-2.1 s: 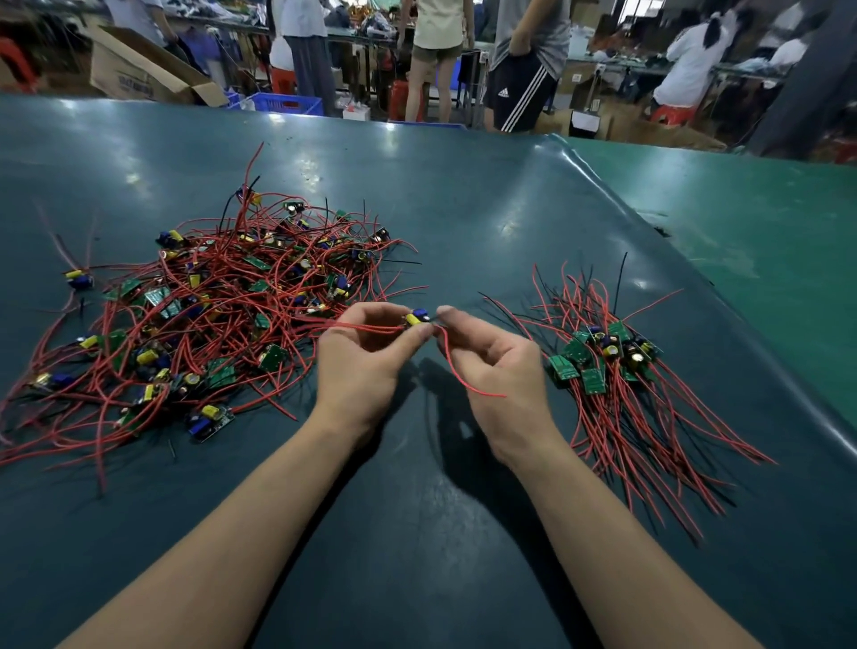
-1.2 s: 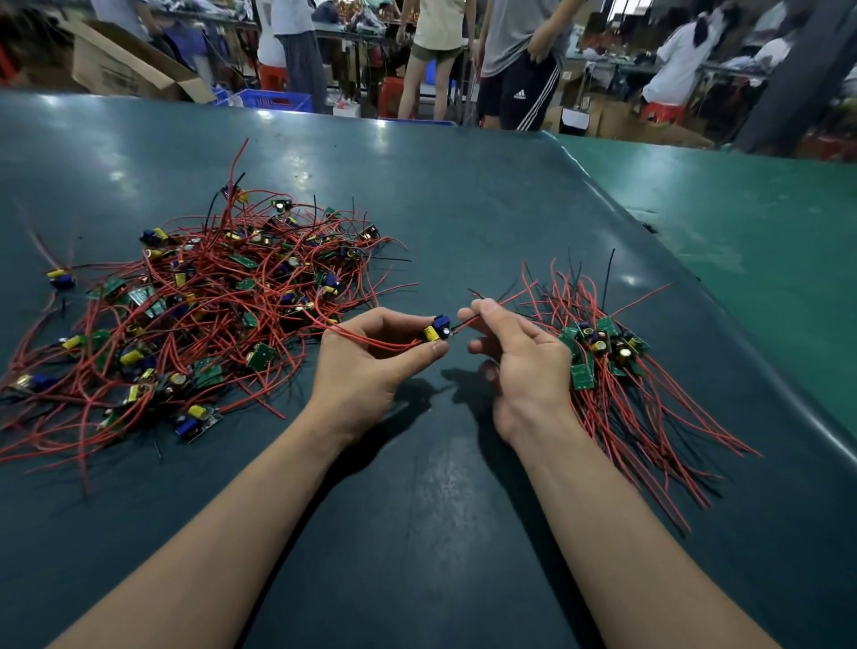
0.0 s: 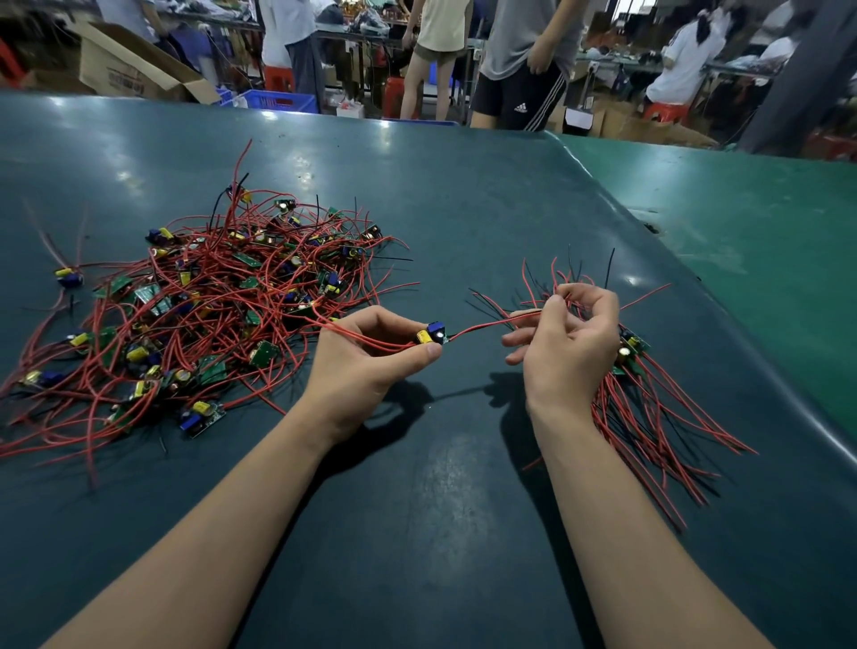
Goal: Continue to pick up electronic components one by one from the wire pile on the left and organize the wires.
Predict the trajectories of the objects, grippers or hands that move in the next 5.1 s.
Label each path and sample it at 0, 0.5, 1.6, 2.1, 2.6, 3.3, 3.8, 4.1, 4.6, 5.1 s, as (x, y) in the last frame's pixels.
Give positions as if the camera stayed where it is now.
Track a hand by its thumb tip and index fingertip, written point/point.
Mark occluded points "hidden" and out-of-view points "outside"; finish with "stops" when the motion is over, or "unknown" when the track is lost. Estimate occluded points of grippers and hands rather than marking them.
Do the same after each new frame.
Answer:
small circuit board with red and black wires: (431, 333) (426, 328) (365, 285) (389, 341) (377, 327) (423, 374) (412, 411) (404, 365) (416, 388) (418, 322)
left hand: (438, 354)/(425, 338) (435, 349)/(424, 326) (364, 291)/(353, 272) (404, 309)/(429, 334) (385, 290)/(398, 315) (454, 350)/(455, 385) (452, 394)/(446, 430) (430, 340)/(441, 371) (447, 360)/(450, 398) (410, 311)/(410, 308)
right hand: (562, 302)/(563, 296) (445, 323)/(431, 322) (497, 302)/(510, 304) (450, 304)/(412, 325) (413, 343)/(390, 334) (455, 309)/(472, 330) (508, 301)/(524, 317) (493, 287)/(466, 312) (500, 295)/(491, 296) (427, 323)/(418, 305)

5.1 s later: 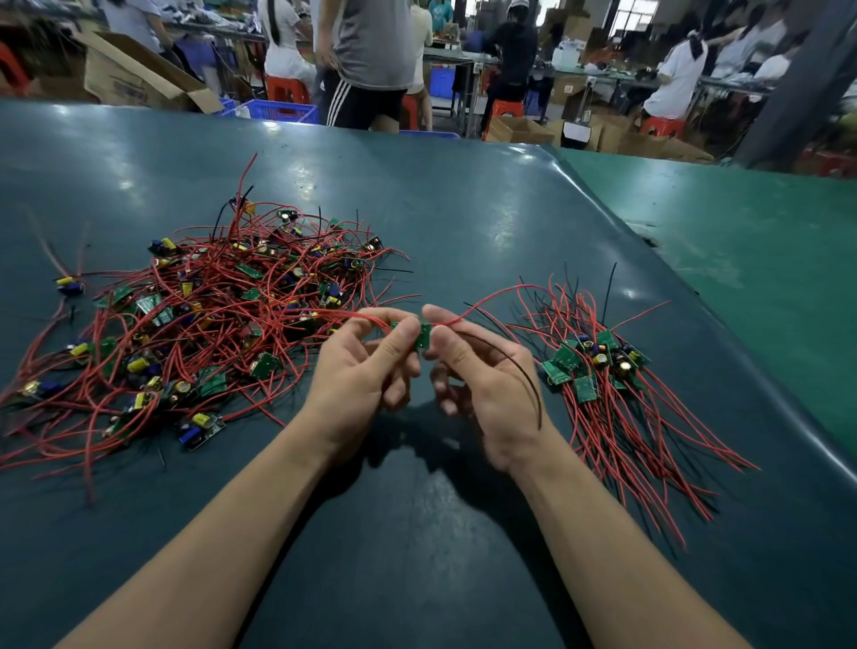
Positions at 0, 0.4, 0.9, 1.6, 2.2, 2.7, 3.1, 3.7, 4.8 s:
small circuit board with red and black wires: (422, 337) (414, 328) (462, 314) (576, 341) stops
small circuit board with red and black wires: hidden hidden hidden hidden (396, 315) (456, 319) (426, 347) (400, 309) (419, 363)
left hand: (413, 325)/(413, 322) (403, 320)/(401, 320) (407, 318)/(423, 301) (310, 323)/(281, 298) (386, 312)/(382, 317) (444, 361)/(423, 392) (413, 324)/(410, 353) (387, 310)/(404, 299) (427, 352)/(450, 374)
right hand: (430, 337)/(421, 319) (494, 301)/(473, 313) (455, 323)/(452, 325) (492, 326)/(482, 337) (430, 351)/(434, 322) (469, 323)/(465, 329) (444, 325)/(432, 351) (434, 341)/(417, 320) (463, 318)/(458, 305)

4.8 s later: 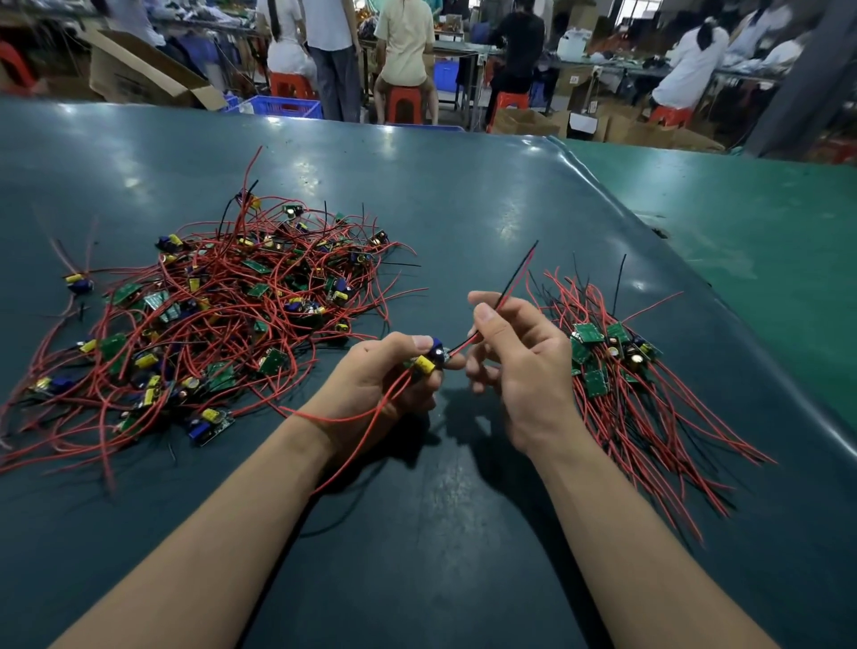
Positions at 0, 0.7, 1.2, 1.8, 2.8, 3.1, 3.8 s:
small circuit board with red and black wires: (428, 357) (432, 364) (436, 366) (427, 336) (422, 323) (432, 334) (436, 343)
left hand: (436, 346)/(460, 368) (440, 355)/(456, 371) (435, 348)/(465, 373) (416, 328)/(446, 319) (430, 336)/(428, 325) (438, 346)/(439, 331) (441, 355)/(438, 340)
right hand: (472, 311)/(468, 298) (519, 301)/(520, 289) (528, 308)/(522, 305) (465, 325)/(471, 295) (498, 298)/(487, 310) (523, 296)/(508, 313) (548, 296)/(557, 327)

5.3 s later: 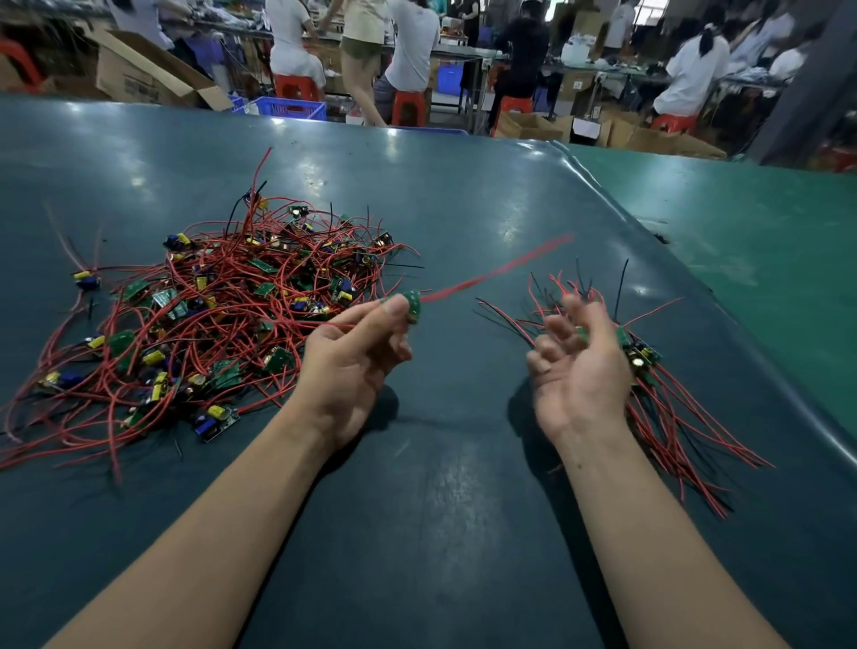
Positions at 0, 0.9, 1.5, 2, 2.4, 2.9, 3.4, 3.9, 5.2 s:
small circuit board with red and black wires: (406, 306) (523, 320) (610, 330) stops
small circuit board with red and black wires: hidden hidden hidden hidden (297, 286) (367, 314) (442, 344) (457, 331) (432, 331)
left hand: (406, 309)/(410, 318) (387, 300)/(401, 324) (311, 314)/(297, 315) (305, 295)/(277, 284) (301, 287)/(286, 284) (497, 382)/(488, 352) (434, 324)/(439, 352) (416, 348)/(450, 332) (450, 338)/(445, 322)
right hand: (570, 299)/(556, 299) (554, 318)/(542, 328) (504, 317)/(487, 326) (477, 325)/(464, 333) (475, 326)/(462, 331) (454, 341)/(442, 331) (493, 318)/(476, 324) (446, 338)/(456, 309) (454, 342)/(460, 332)

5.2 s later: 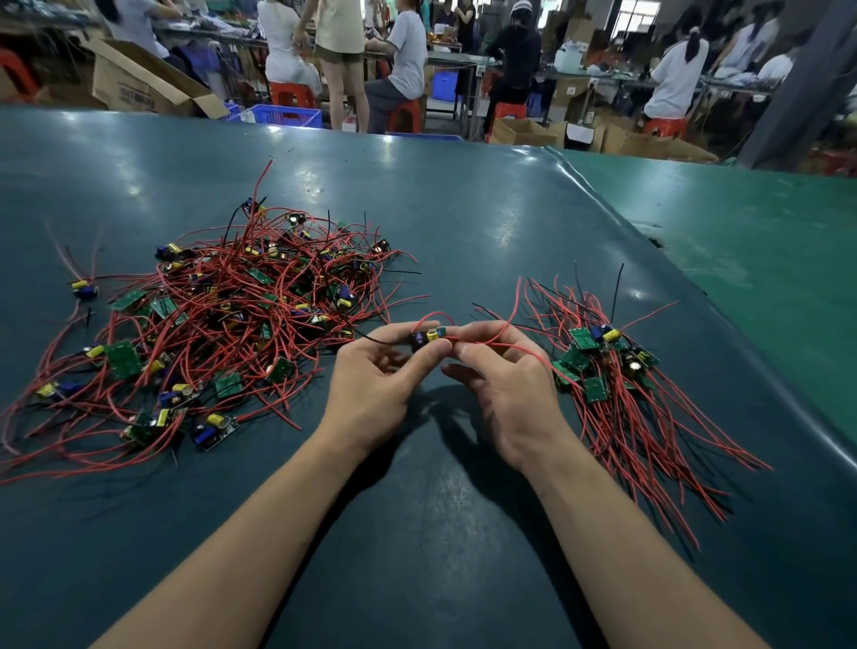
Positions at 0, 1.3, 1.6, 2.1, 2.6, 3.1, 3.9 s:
small circuit board with red and black wires: (430, 337) (441, 390) (439, 400) (439, 418) (433, 433) (433, 427) (414, 341)
left hand: (448, 344)/(444, 328) (455, 359)/(464, 390) (453, 368)/(469, 396) (467, 389)/(474, 423) (466, 405)/(471, 438) (458, 397)/(466, 431) (396, 328)/(401, 332)
right hand: (452, 348)/(458, 338) (454, 341)/(445, 347) (462, 331)/(450, 350) (501, 318)/(506, 355) (503, 314)/(522, 364) (470, 344)/(451, 366) (423, 380)/(424, 344)

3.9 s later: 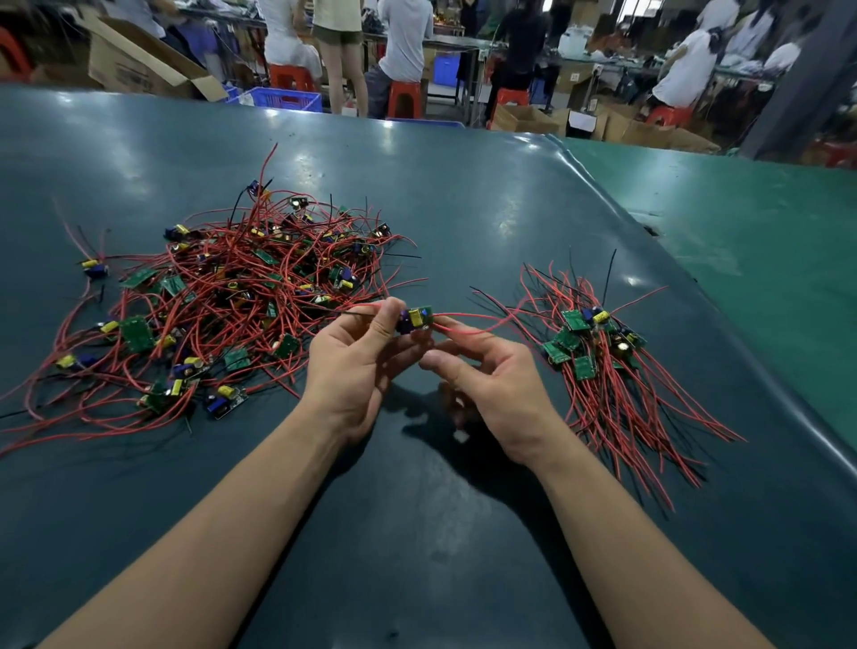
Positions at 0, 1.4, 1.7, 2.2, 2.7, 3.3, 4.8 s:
small circuit board with red and black wires: (414, 318) (439, 341) (443, 344) (438, 338) (434, 335) (427, 318) (443, 348)
left hand: (397, 307)/(402, 310) (445, 357)/(440, 333) (447, 359)/(443, 335) (443, 354)/(439, 332) (440, 350)/(435, 327) (419, 335)/(416, 316) (446, 360)/(437, 342)
right hand: (422, 356)/(423, 322) (475, 305)/(462, 324) (497, 305)/(491, 327) (520, 299)/(506, 319) (547, 298)/(525, 307) (447, 333)/(439, 326) (529, 320)/(514, 303)

